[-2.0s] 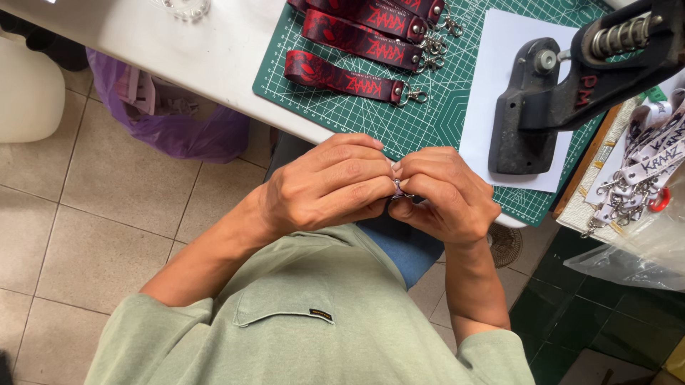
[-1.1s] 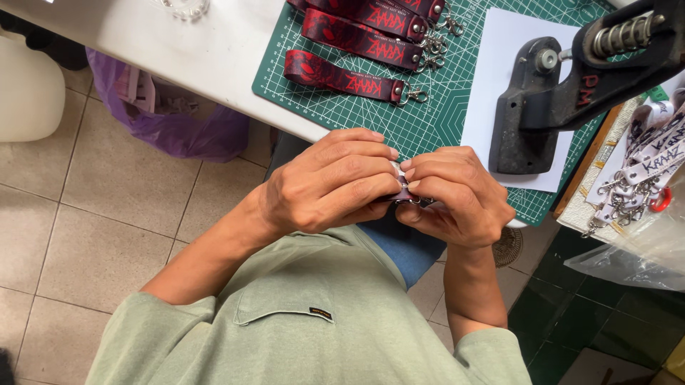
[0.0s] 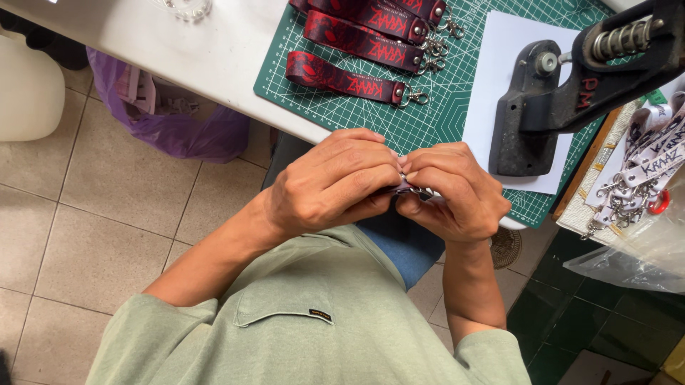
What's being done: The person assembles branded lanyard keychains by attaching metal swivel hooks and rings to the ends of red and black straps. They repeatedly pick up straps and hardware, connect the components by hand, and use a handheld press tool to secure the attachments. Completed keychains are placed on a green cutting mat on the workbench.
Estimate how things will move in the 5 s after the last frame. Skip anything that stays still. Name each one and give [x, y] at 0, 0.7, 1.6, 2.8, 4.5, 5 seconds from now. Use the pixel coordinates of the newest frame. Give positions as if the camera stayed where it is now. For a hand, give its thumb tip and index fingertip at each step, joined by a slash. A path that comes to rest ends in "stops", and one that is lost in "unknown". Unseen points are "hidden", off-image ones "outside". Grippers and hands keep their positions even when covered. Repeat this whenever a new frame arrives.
red and black strap keychain with swivel hook: [400, 186] [400, 182] [386, 183] [376, 113] [347, 108] [347, 108]
left hand: [398, 187]/[396, 169] [397, 181]/[392, 164] [384, 188]/[387, 168] [349, 120]/[353, 112] unknown
right hand: [386, 193]/[412, 170] [381, 184]/[411, 166] [382, 181]/[402, 170] [413, 135]/[409, 122] [423, 125]/[422, 111] [426, 125]/[424, 111]

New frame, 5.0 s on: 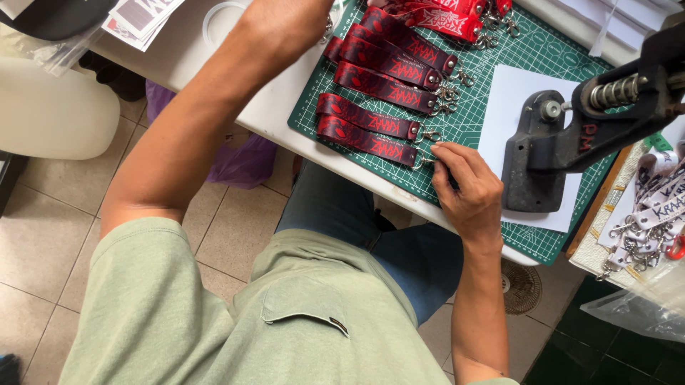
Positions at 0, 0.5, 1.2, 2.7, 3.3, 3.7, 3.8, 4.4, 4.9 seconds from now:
red and black strap keychain with swivel hook: [367, 141] [367, 141] [367, 141] [366, 160] [370, 162] [371, 163] [371, 162] [399, 162] [383, 117]
red and black strap keychain with swivel hook: [368, 118] [368, 118] [368, 118] [368, 118] [368, 118] [368, 118] [368, 118] [368, 118] [371, 104]
right hand: [437, 158]/[435, 147] [445, 153]/[452, 139] [419, 198]/[427, 192] [411, 167]/[414, 157] [410, 164]/[414, 151] [412, 166]/[418, 157] [412, 166]/[418, 157] [413, 167]/[418, 155] [403, 139]/[407, 130]

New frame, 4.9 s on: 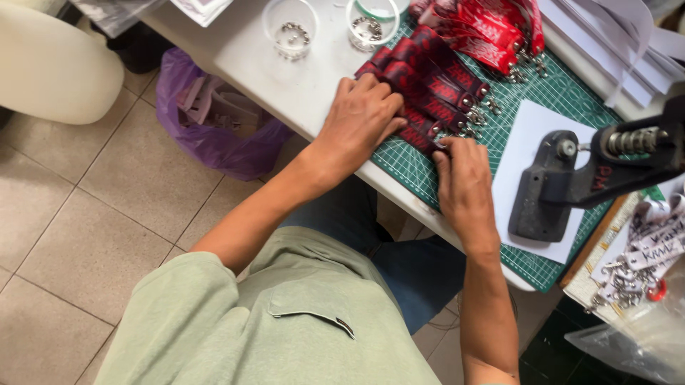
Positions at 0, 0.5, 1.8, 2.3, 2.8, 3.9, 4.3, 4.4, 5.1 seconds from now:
red and black strap keychain with swivel hook: [411, 130] [413, 116] stops
red and black strap keychain with swivel hook: [412, 115] [403, 89] stops
red and black strap keychain with swivel hook: hidden hidden hidden hidden [506, 29] [464, 128] [372, 141] [366, 156] [302, 166]
left hand: [405, 123]/[395, 113] [388, 102]/[382, 82] unknown
right hand: [438, 154]/[443, 145] [449, 134]/[458, 122] [477, 140]/[494, 129] [478, 142]/[495, 131] [499, 138]/[506, 128] [429, 137]/[445, 136] [371, 140]/[371, 127] [370, 129]/[367, 120] [281, 16]/[282, 6]

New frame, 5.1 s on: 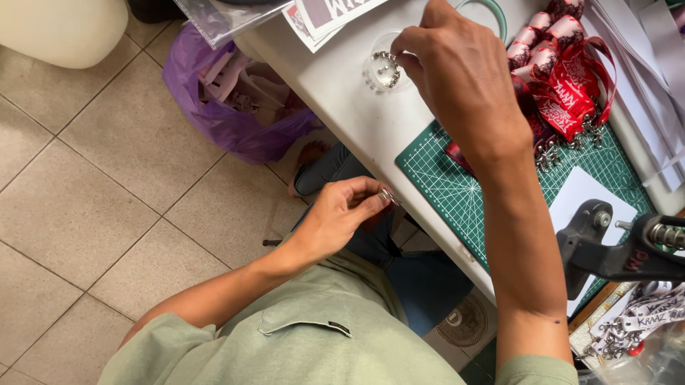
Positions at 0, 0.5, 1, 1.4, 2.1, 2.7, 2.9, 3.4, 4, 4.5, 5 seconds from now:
red and black strap keychain with swivel hook: [375, 209] [340, 136] [354, 130] [366, 147] [451, 201] [471, 222] stops
left hand: [386, 200]/[396, 196] [373, 152]/[373, 142] [374, 137]/[373, 125] [378, 146]/[380, 134] [484, 216]/[491, 199] [517, 248]/[523, 232] [519, 246]/[524, 233] [516, 245]/[521, 230] [516, 241]/[515, 231] [512, 240]/[514, 231] [511, 246]/[513, 235]
right hand: [399, 60]/[403, 50] [387, 58]/[383, 49] [386, 64]/[389, 54] [390, 62]/[399, 53] [503, 228]/[504, 219] [504, 244]/[512, 237] [507, 243]/[521, 229] [503, 240]/[516, 227] [498, 240]/[502, 229] [497, 239]/[502, 228] [495, 240]/[496, 229]

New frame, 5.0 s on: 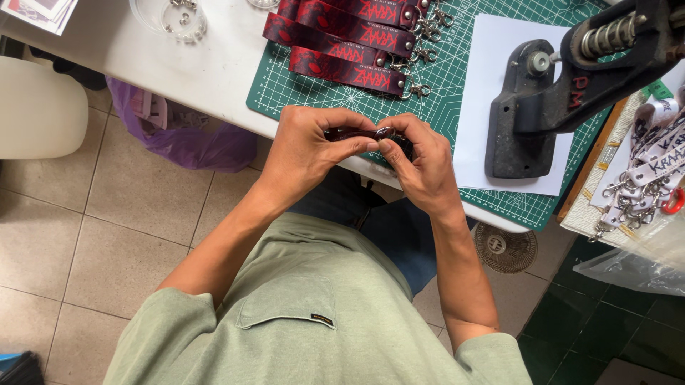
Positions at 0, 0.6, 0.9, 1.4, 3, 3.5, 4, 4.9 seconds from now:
red and black strap keychain with swivel hook: [349, 133] [349, 135] [347, 132] [364, 144] [323, 115] stops
left hand: [374, 141]/[376, 127] [373, 143]/[375, 130] [372, 139]/[373, 126] [364, 166]/[365, 147] unknown
right hand: [375, 143]/[378, 130] [377, 140]/[381, 131] [380, 139]/[382, 131] [377, 156]/[383, 147] [424, 115]/[427, 103] [429, 115]/[427, 103] [418, 116]/[423, 108] [406, 128]/[409, 122]

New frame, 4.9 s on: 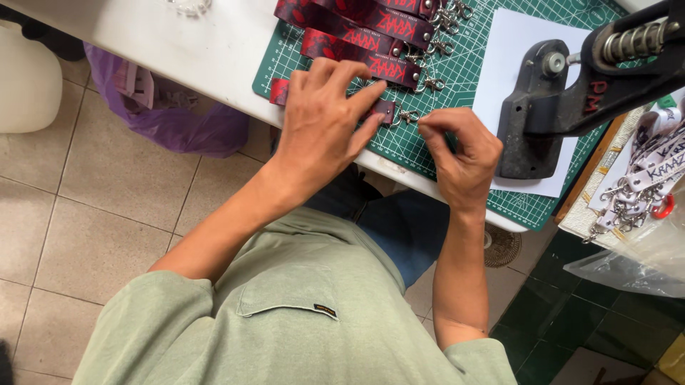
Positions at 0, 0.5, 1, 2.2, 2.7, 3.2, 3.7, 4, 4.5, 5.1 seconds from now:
red and black strap keychain with swivel hook: [334, 103] [336, 105] [342, 111] [348, 114] [346, 111] [348, 107] [348, 107] [353, 102] [355, 106] [355, 108]
left hand: [380, 115]/[384, 86] [386, 118]/[389, 97] [394, 123]/[388, 115] [394, 128]/[392, 119] [396, 133]/[393, 116] [402, 138]/[397, 119] [403, 143]/[393, 122] [405, 125]/[403, 107] [414, 125]/[405, 109] [417, 126]/[407, 108]
right hand: [422, 124]/[425, 118] [407, 132]/[408, 124] [397, 134]/[403, 123] [403, 128]/[409, 115] [402, 125]/[414, 113] [408, 131]/[413, 114] [404, 132]/[413, 128] [467, 117]/[464, 121] [418, 124]/[428, 110] [436, 129]/[439, 131]

